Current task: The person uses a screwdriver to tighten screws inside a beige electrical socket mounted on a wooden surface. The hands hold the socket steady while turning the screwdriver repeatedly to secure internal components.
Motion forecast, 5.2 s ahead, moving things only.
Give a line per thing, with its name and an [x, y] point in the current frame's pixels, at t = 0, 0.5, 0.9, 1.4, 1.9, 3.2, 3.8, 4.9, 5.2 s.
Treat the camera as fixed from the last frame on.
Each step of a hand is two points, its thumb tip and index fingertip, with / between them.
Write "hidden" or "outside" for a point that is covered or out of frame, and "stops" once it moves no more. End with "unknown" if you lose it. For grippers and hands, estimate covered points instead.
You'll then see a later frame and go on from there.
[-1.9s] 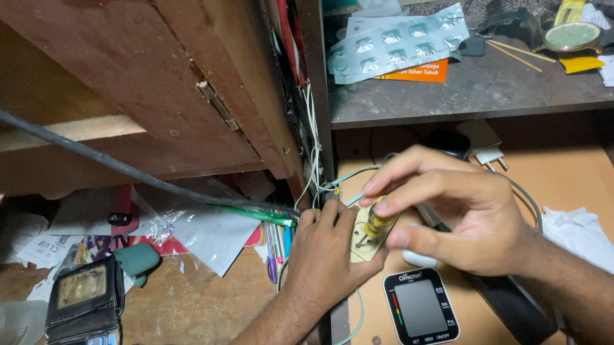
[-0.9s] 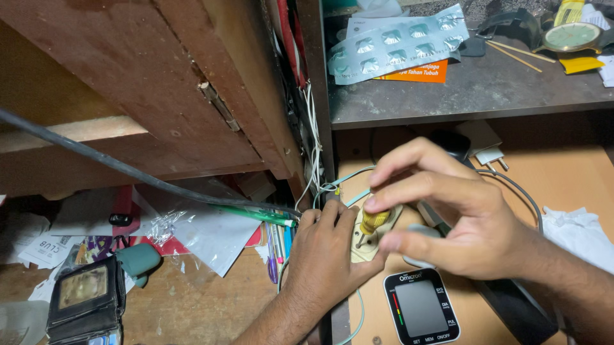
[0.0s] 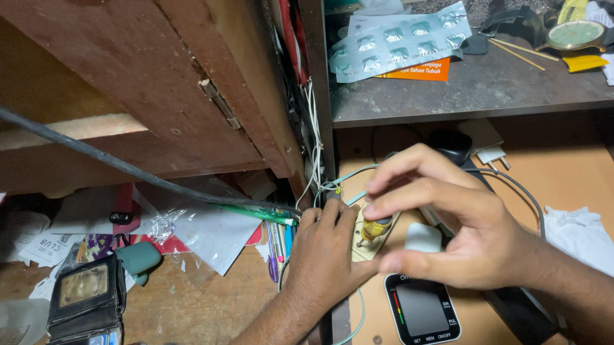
yellow-handled screwdriver: [374, 228] [377, 222] [376, 233] [381, 213] [385, 223] [376, 219] [381, 213] [380, 216] [377, 217]
left hand: [388, 262]/[355, 212] [382, 254]/[356, 213] [382, 258]/[356, 212] [382, 254]/[354, 208] stops
right hand: [393, 262]/[379, 214] [379, 238]/[373, 208] [390, 270]/[378, 226] [404, 226]/[390, 205] [414, 243]/[397, 213] [407, 236]/[390, 215] [403, 226]/[390, 191] [394, 226]/[386, 208] [408, 223]/[390, 211]

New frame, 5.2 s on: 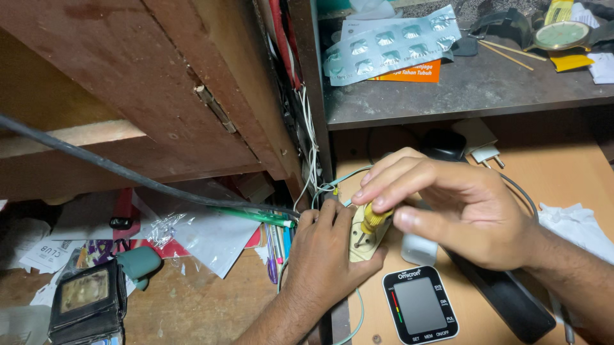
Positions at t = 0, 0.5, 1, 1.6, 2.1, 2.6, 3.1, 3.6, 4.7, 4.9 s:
yellow-handled screwdriver: [373, 217] [377, 220] [376, 212] [376, 202] [375, 206] [374, 211] [374, 213] [374, 205] hidden hidden
right hand: [404, 222]/[385, 211] [392, 235]/[380, 212] [390, 228]/[379, 203] [401, 204]/[380, 181] [397, 208]/[374, 185] [387, 237]/[374, 190] [381, 235]/[367, 195] [395, 213]/[370, 188] [359, 252]/[367, 238] [360, 251]/[371, 240]

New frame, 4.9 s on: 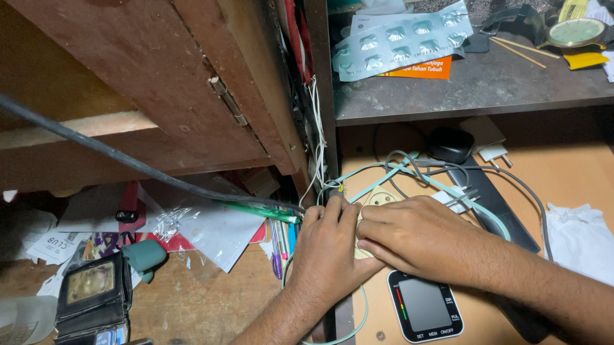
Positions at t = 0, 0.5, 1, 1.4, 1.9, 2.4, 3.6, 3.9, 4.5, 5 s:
left hand: [389, 257]/[356, 218] [388, 257]/[359, 211] stops
right hand: [365, 249]/[376, 239] [367, 251]/[371, 237] [376, 256]/[370, 239] [373, 254]/[378, 242] [378, 254]/[370, 236] [369, 252]/[372, 235] [391, 234]/[383, 214] [402, 204]/[399, 188] [393, 209]/[388, 192] [392, 211]/[387, 194]

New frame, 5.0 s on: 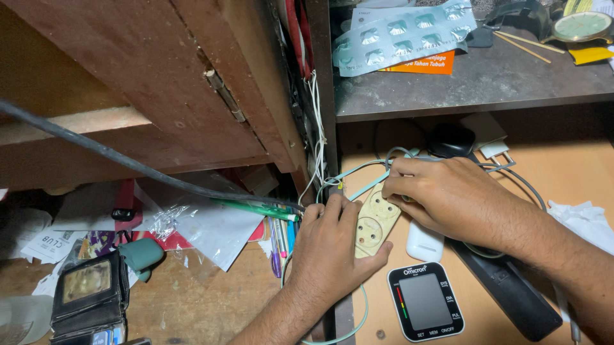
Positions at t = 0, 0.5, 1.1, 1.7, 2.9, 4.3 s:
yellow-handled screwdriver: hidden hidden [433, 157] [420, 139] [417, 139] [415, 143]
left hand: [384, 250]/[357, 205] [383, 248]/[355, 205] [386, 249]/[372, 187] [384, 248]/[379, 196] [384, 245]/[381, 193] [385, 245]/[384, 192]
right hand: [391, 209]/[386, 192] [387, 208]/[385, 191] [435, 176]/[400, 124] [414, 150]/[420, 111] [409, 151]/[413, 111] [406, 150]/[415, 116]

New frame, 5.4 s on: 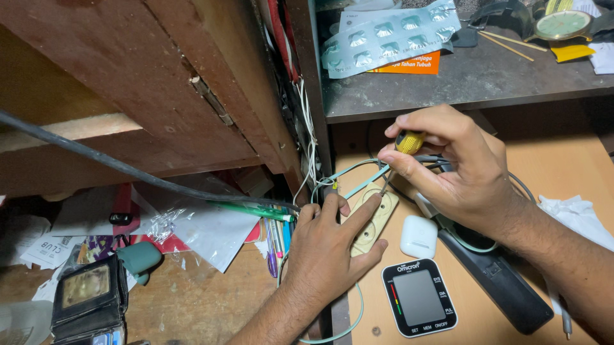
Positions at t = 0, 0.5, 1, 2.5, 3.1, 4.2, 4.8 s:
yellow-handled screwdriver: [407, 145] [395, 148] [397, 154] [390, 157] [391, 154] [399, 161] [386, 162]
right hand: [386, 159]/[404, 118] [396, 158]/[397, 124] [385, 171]/[392, 135] [392, 168]/[387, 134] [389, 166]/[387, 136] [404, 163]/[399, 142] [398, 173]/[392, 143]

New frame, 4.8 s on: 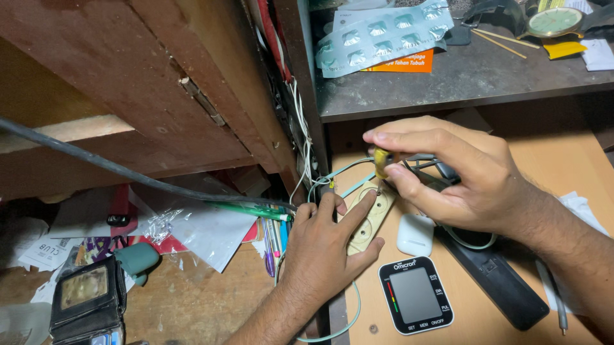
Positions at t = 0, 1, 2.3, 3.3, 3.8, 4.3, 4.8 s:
right hand: [393, 172]/[387, 141] [377, 178]/[382, 142] [384, 170]/[379, 145] [378, 177]/[375, 148] [380, 170]/[383, 147] [400, 172]/[389, 149] [399, 172]/[386, 151]

